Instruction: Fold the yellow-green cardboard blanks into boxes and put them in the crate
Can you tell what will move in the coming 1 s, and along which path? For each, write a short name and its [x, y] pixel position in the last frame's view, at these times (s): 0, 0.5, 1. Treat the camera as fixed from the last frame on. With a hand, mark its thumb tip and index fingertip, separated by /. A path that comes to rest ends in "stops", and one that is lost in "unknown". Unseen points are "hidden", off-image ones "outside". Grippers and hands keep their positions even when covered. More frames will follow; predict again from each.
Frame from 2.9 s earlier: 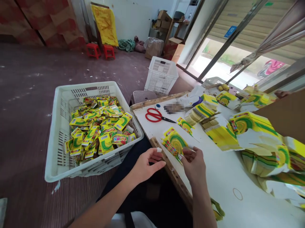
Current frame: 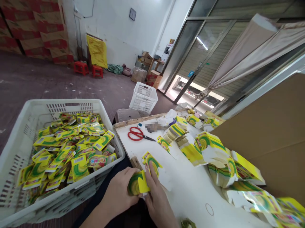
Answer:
yellow-green box blank: [139, 184] [140, 180] [99, 145]
left hand: [137, 192]/[141, 175] [138, 192]/[139, 172] [126, 163]/[116, 149]
right hand: [146, 190]/[143, 168] [142, 188]/[144, 173] [159, 178]/[156, 169]

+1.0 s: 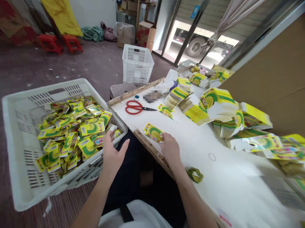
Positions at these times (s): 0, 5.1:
left hand: [126, 139]/[113, 129] [129, 142]/[124, 135]

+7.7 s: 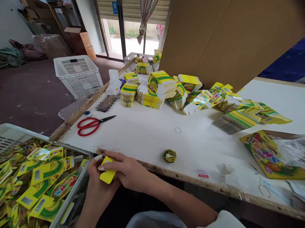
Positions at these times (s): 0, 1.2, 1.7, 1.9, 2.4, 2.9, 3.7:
stack of yellow-green blanks: [162, 84] [162, 84] [162, 84] [159, 84] [154, 85] [128, 140] [139, 133]
right hand: [113, 171]/[98, 170] [181, 156]/[175, 156] [170, 101]/[174, 95] [165, 82]/[169, 77] [153, 90]/[161, 73] [142, 149]/[125, 125] [154, 130]/[151, 131]

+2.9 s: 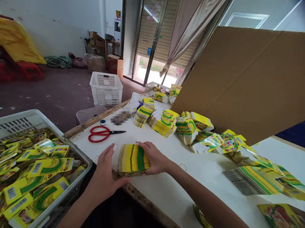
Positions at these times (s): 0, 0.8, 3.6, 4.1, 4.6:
stack of yellow-green blanks: [133, 159] [146, 156] hidden hidden [139, 163]
red-handled scissors: [104, 133] [104, 133] [110, 142] [115, 142] [149, 126]
left hand: [127, 174]/[116, 148] [142, 169]/[142, 144] unknown
right hand: [143, 175]/[134, 143] [161, 158]/[158, 158] [106, 143]/[109, 140] [105, 143]/[109, 139] [142, 120]/[135, 131]

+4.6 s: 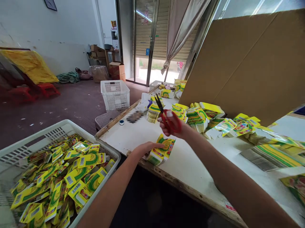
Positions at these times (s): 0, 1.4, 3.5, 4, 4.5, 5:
stack of yellow-green blanks: [161, 150] [161, 150] hidden [160, 144] stops
red-handled scissors: [166, 117] [187, 151] [127, 134] [134, 132] stops
right hand: [160, 113]/[155, 124] [181, 143]/[182, 160] [127, 133]/[127, 129] [177, 142]/[171, 140] [170, 148]/[164, 141] [169, 145]/[169, 141]

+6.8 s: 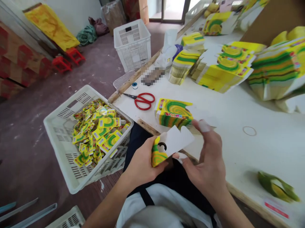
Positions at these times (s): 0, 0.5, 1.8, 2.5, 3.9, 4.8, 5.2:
yellow-green box blank: [168, 145] [165, 154] [155, 152] [104, 125] hidden hidden hidden
yellow-green box blank: [174, 108] [174, 108] [174, 108] [174, 108] [174, 108] [166, 118] [146, 139]
left hand: [168, 162]/[164, 138] [168, 166]/[168, 148] [156, 162]/[154, 138] [114, 134]/[111, 124] [94, 144]/[97, 140] [158, 139]/[159, 127] [142, 135]/[152, 129]
right hand: [176, 150]/[187, 125] [161, 155]/[154, 137] [163, 156]/[154, 155] [162, 147]/[160, 132] [198, 125]/[189, 122] [184, 128]/[186, 118] [160, 151]/[163, 146]

